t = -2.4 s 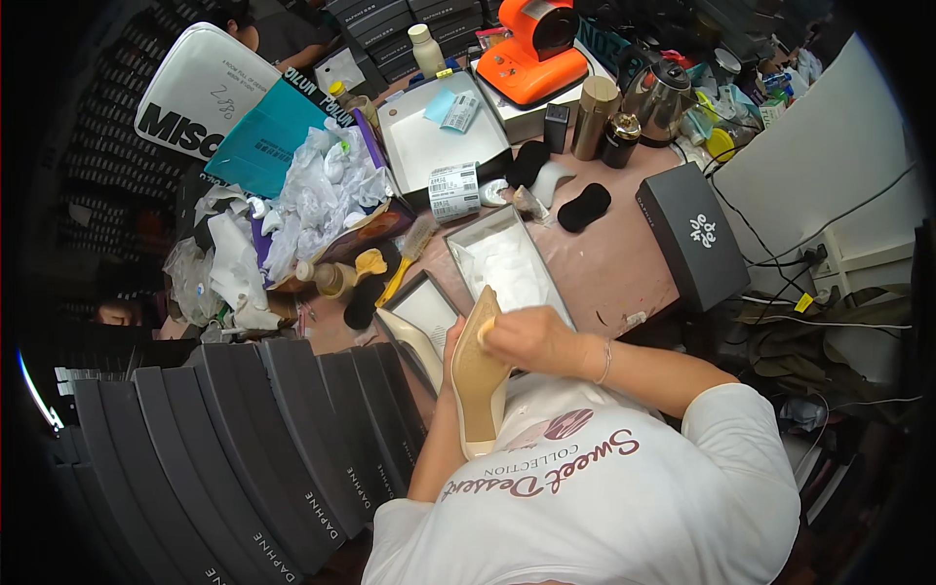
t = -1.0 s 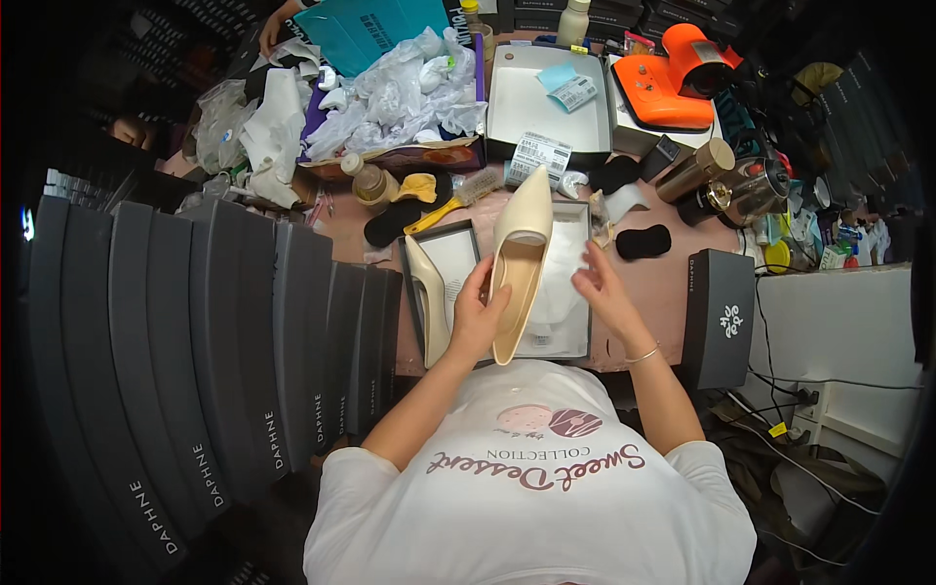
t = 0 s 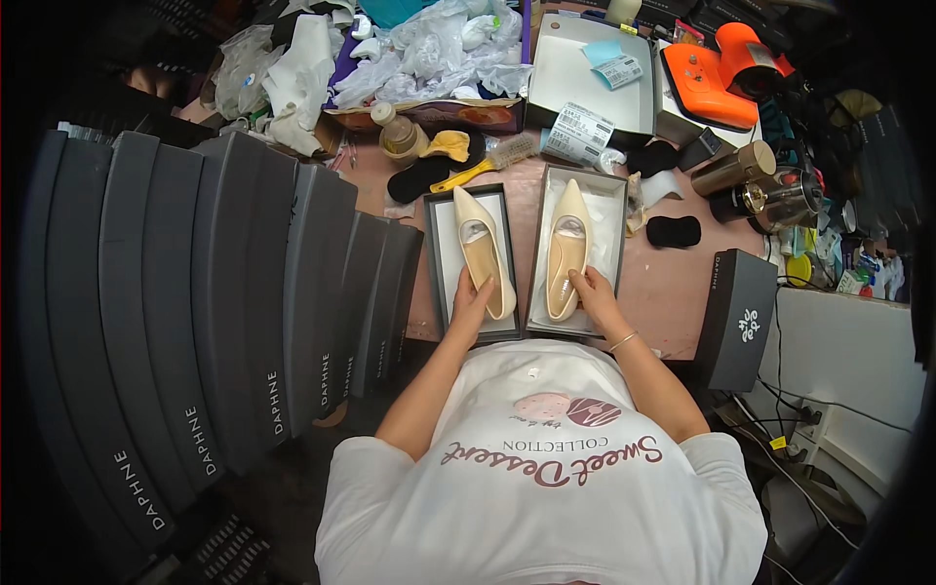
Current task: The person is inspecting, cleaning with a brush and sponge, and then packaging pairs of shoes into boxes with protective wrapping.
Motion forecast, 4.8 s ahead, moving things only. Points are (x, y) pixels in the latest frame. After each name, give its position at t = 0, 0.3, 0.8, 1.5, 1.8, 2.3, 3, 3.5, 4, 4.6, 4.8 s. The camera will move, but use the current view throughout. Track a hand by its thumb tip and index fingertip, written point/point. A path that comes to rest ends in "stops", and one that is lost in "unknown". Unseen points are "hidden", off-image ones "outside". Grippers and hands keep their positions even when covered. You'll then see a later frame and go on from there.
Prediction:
cream pointed high-heel shoe: (566, 249) (565, 254) (552, 272) (632, 282) (675, 297) (685, 289) (685, 289) (685, 289) (644, 391) (577, 406) (607, 359)
cream pointed high-heel shoe: (481, 252) (507, 252) (499, 270) (460, 254) (452, 249) stops
white translucent shoe bag: (598, 241) (598, 241) (598, 241) (598, 241) (598, 241) (575, 252) (570, 248) (566, 290) (609, 281) (569, 376) (608, 366)
left hand: (489, 279)/(472, 261) (489, 291)/(471, 254) (484, 314)/(465, 276) (474, 293)/(448, 267) (550, 240)/(547, 231) (531, 265)/(528, 259) (523, 263)/(506, 263) (514, 274)/(518, 256) (579, 272)/(573, 258) (550, 422)/(558, 406) (576, 452)/(595, 450)
right hand: (571, 271)/(568, 272) (573, 297)/(572, 275) (553, 320)/(553, 295) (638, 315)/(624, 307) (681, 306)/(701, 293) (614, 244)/(616, 232) (595, 299)/(600, 257) (632, 316)/(670, 277) (690, 449)/(658, 398) (606, 439)/(581, 403) (596, 418)/(596, 380)

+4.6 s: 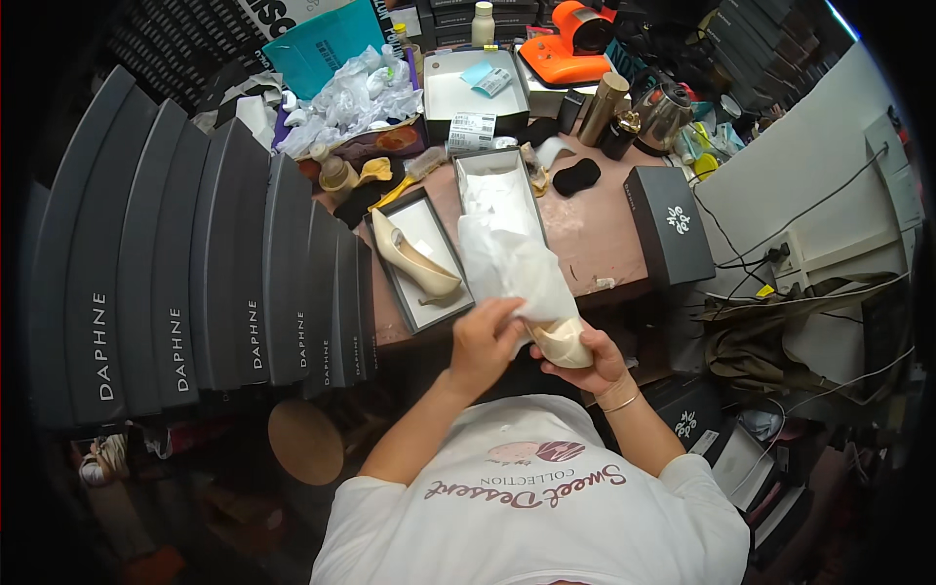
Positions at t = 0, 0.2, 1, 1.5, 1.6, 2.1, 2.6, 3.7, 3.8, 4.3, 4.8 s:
cream pointed high-heel shoe: (544, 314) (553, 267) (603, 212) stops
cream pointed high-heel shoe: (411, 260) (411, 260) (411, 260) (411, 260) (411, 260) (411, 260) (408, 254) (511, 221) (512, 218) (494, 200) (392, 204)
white translucent shoe bag: (518, 273) (553, 263) (599, 213) stops
white translucent shoe bag: (494, 197) (494, 197) (494, 197) (492, 231) (503, 208) (477, 221) (418, 346) (460, 163) (457, 159) (487, 177) (405, 192)
left hand: (521, 322)/(520, 300) (561, 344)/(573, 323) (462, 231)/(457, 219) (467, 264)/(455, 244) (468, 250)/(447, 232) (434, 233)/(419, 212) (361, 362)/(364, 350) (443, 180)/(442, 176) (458, 181)/(457, 176) (537, 269)/(554, 239) (392, 233)/(406, 224)
right hand: (583, 321)/(546, 308) (565, 312)/(552, 289) (585, 256)/(577, 244) (493, 204)/(489, 194) (507, 204)/(503, 194) (522, 230)/(519, 220) (434, 269)/(434, 246) (546, 206)/(510, 208) (543, 203)/(507, 206) (488, 213)/(478, 196) (458, 271)/(457, 224)

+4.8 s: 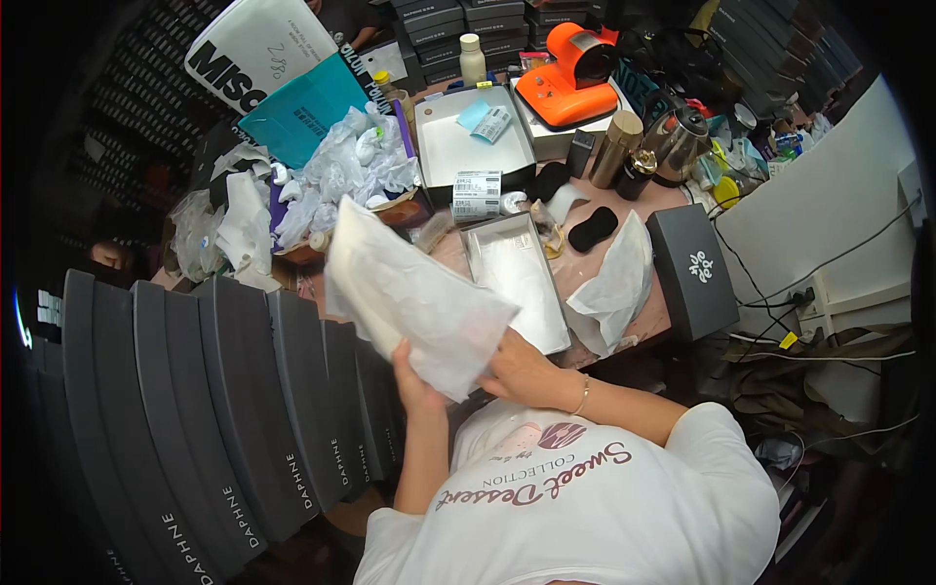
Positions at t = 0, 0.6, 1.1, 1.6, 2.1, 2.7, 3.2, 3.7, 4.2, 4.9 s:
cream pointed high-heel shoe: (402, 300) (670, 284) (568, 266) (670, 236) (685, 244) (710, 205) (490, 308) (528, 230) (503, 300) (507, 320)
white translucent shoe bag: (414, 300) (665, 291) (565, 271) (667, 245) (681, 251) (703, 212) (495, 312) (527, 237) (500, 305) (505, 324)
white striped wrapping sheet: (519, 288) (519, 288) (521, 283) (576, 260) (590, 270) (531, 280) (556, 289) (494, 272) (525, 278) (534, 282)
left hand: (407, 340)/(420, 320) (495, 308)/(485, 287) (533, 292)/(531, 288) (518, 348)/(512, 328) (503, 297)/(497, 269) (428, 276)/(430, 272) (455, 337)/(457, 336) (396, 308)/(402, 306) (415, 325)/(417, 322) (465, 352)/(470, 349)
right hand: (478, 373)/(472, 327) (680, 296)/(665, 282) (572, 312)/(557, 285) (661, 247)/(663, 232) (665, 254)/(676, 242) (675, 263)/(680, 239) (508, 346)/(503, 317) (528, 282)/(523, 260) (514, 338)/(515, 310) (500, 267)/(498, 259)

